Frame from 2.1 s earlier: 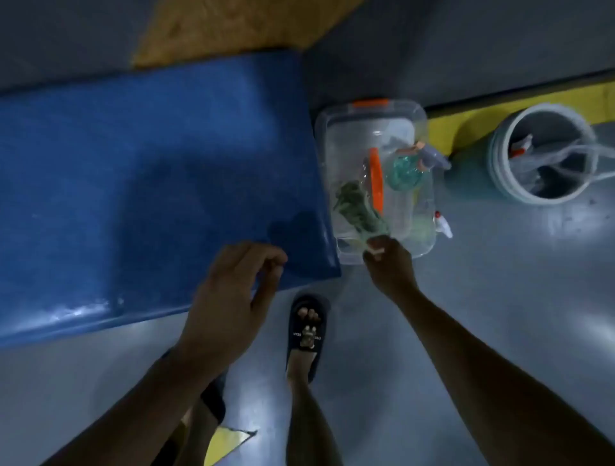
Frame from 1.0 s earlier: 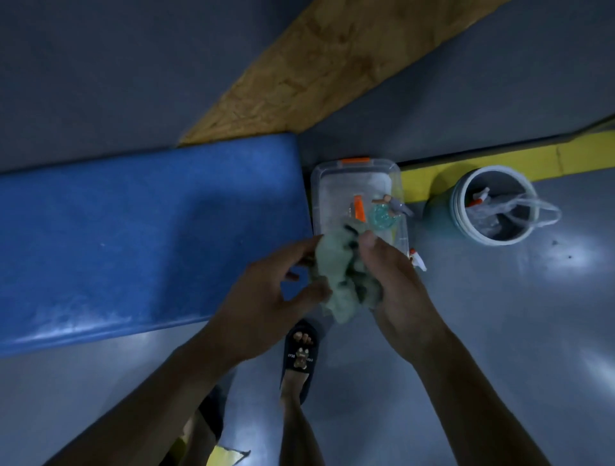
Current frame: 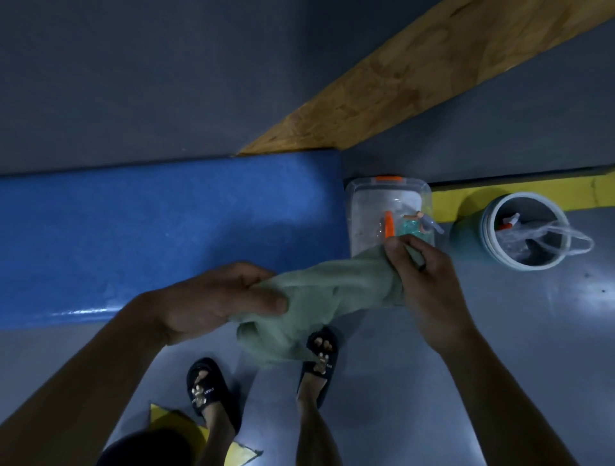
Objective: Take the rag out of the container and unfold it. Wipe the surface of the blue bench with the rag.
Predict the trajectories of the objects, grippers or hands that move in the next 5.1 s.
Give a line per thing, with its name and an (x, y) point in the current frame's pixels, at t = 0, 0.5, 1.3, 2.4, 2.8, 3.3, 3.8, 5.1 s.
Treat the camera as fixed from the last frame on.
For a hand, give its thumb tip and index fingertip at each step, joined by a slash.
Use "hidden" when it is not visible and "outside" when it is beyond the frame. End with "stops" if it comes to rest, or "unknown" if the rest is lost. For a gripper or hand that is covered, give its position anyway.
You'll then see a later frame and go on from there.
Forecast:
light green rag: (317, 300) (304, 301) (263, 290) (303, 301) (314, 289) (327, 312) (333, 318) (337, 256)
left hand: (288, 316)/(295, 315) (296, 310)/(314, 306) (231, 308)/(235, 300) (278, 295)/(266, 273) (292, 297)/(283, 231) (283, 308)/(297, 305) (300, 331)/(325, 324) (207, 307)/(206, 279)
right hand: (387, 240)/(377, 256) (367, 200)/(314, 225) (293, 291)/(305, 273) (328, 301)/(347, 260) (323, 305)/(324, 277) (344, 306)/(337, 303) (345, 312)/(333, 306) (338, 275)/(343, 258)

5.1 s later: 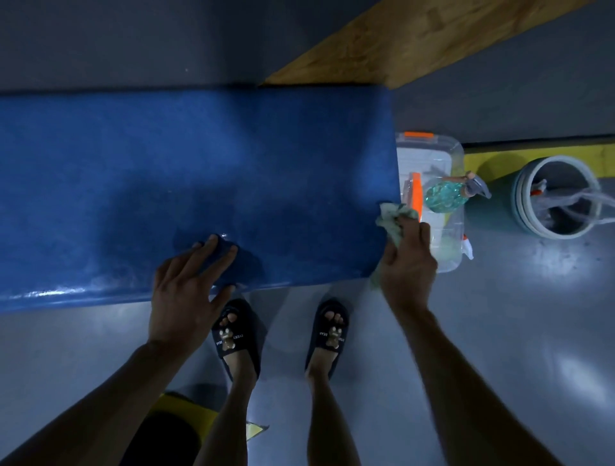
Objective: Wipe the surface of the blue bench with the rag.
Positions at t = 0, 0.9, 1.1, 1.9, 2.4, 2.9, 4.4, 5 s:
light green rag: (393, 221) (282, 245) (408, 226) (332, 215) (377, 193) (373, 177) (282, 143) (292, 95)
left hand: (232, 285)/(228, 249) (216, 290)/(223, 249) (219, 290)/(222, 250) (210, 288)/(212, 237) (201, 279)/(177, 209) (202, 277)/(179, 209) (203, 283)/(181, 214) (202, 282)/(181, 215)
right hand: (395, 245)/(400, 224) (305, 259)/(289, 238) (416, 242)/(416, 219) (327, 238)/(336, 211) (380, 222)/(384, 189) (376, 193)/(377, 172) (312, 151)/(278, 134) (323, 109)/(293, 90)

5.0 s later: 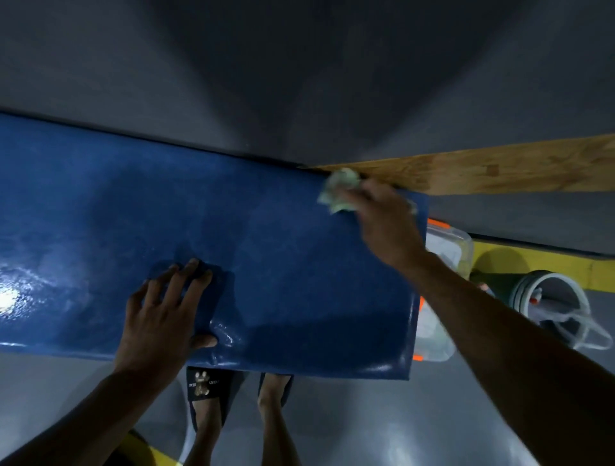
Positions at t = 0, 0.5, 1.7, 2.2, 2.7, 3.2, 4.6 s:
light green rag: (340, 190) (340, 217) (371, 192) (235, 185) (141, 173) (211, 164) (180, 230)
left hand: (209, 360)/(203, 283) (208, 362)/(202, 283) (209, 361)/(204, 281) (184, 341)/(185, 267) (108, 324)/(109, 247) (109, 323)/(111, 246) (111, 316)/(111, 245)
right hand: (367, 211)/(343, 187) (367, 236)/(342, 214) (389, 210)/(385, 189) (263, 201)/(249, 172) (163, 204)/(155, 167) (211, 186)/(222, 167) (203, 248)/(188, 213)

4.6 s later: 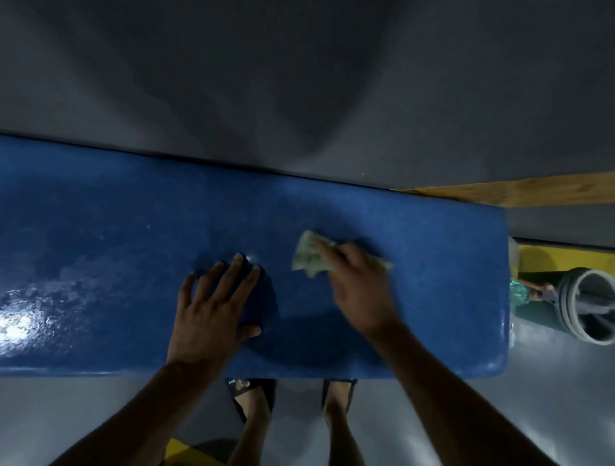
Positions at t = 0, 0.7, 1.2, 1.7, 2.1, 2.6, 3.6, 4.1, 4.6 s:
light green rag: (314, 254) (405, 283) (376, 307) (351, 338) (307, 353) (440, 360) (199, 373) (142, 332) (197, 312)
left hand: (256, 336)/(250, 270) (256, 335)/(250, 269) (256, 336)/(251, 271) (245, 352)/(239, 298) (209, 407)/(202, 356) (179, 421)/(188, 365) (42, 408)/(69, 354) (18, 406)/(48, 348) (4, 401)/(35, 344)
right hand: (336, 269)/(322, 238) (413, 306)/(418, 276) (393, 327)/(388, 296) (373, 355)/(358, 323) (309, 378)/(313, 340) (442, 379)/(449, 355) (211, 379)/(220, 345) (142, 362)/(152, 327) (194, 338)/(211, 313)

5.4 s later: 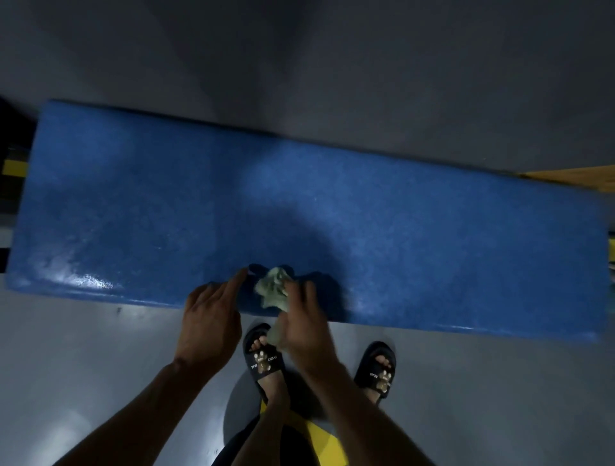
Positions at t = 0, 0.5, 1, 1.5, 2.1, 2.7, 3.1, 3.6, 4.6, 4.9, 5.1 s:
light green rag: (275, 291) (308, 268) (419, 259) (427, 233) (451, 205) (444, 182) (316, 148) (362, 160) (306, 171) (313, 146) (203, 133)
left hand: (228, 315)/(240, 271) (227, 310)/(240, 267) (229, 303)/(243, 266) (262, 284)/(261, 229) (270, 284)/(269, 231) (270, 288)/(269, 230) (267, 291)/(267, 232) (271, 286)/(268, 233) (173, 261)/(169, 204) (170, 261)/(166, 209) (168, 261)/(164, 208)
right hand: (282, 300)/(281, 285) (309, 296)/(318, 270) (419, 262)/(434, 252) (438, 224)/(442, 208) (467, 197)/(467, 188) (462, 173)/(457, 168) (334, 165)/(326, 153) (366, 179)/(364, 155) (313, 165)/(310, 150) (307, 164)/(314, 154) (213, 150)/(211, 137)

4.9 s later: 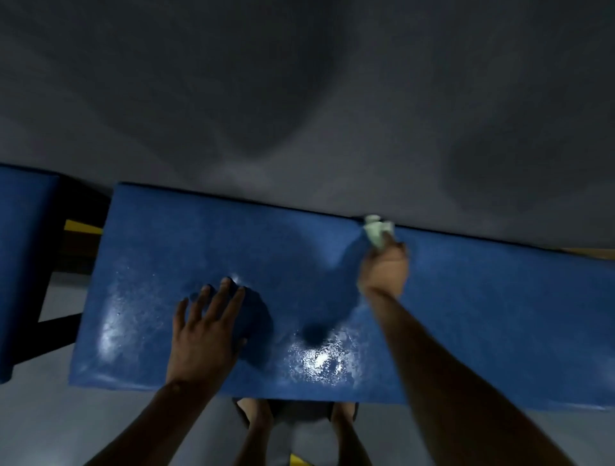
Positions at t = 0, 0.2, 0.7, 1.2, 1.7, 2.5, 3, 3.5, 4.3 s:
light green rag: (378, 232) (276, 222) (297, 225) (389, 285) (385, 313) (420, 335) (416, 370) (315, 375) (350, 382)
left hand: (240, 350)/(236, 295) (238, 350)/(234, 295) (238, 348)/(234, 294) (237, 347)/(234, 294) (239, 348)/(236, 292) (242, 345)/(239, 292) (246, 390)/(246, 337) (237, 396)/(242, 341) (232, 395)/(243, 342)
right hand: (374, 250)/(376, 237) (287, 239)/(282, 224) (304, 246)/(306, 230) (395, 289)/(397, 274) (392, 308)/(392, 290) (426, 345)/(434, 320) (415, 368)/(417, 338) (334, 388)/(330, 369) (363, 384)/(359, 375)

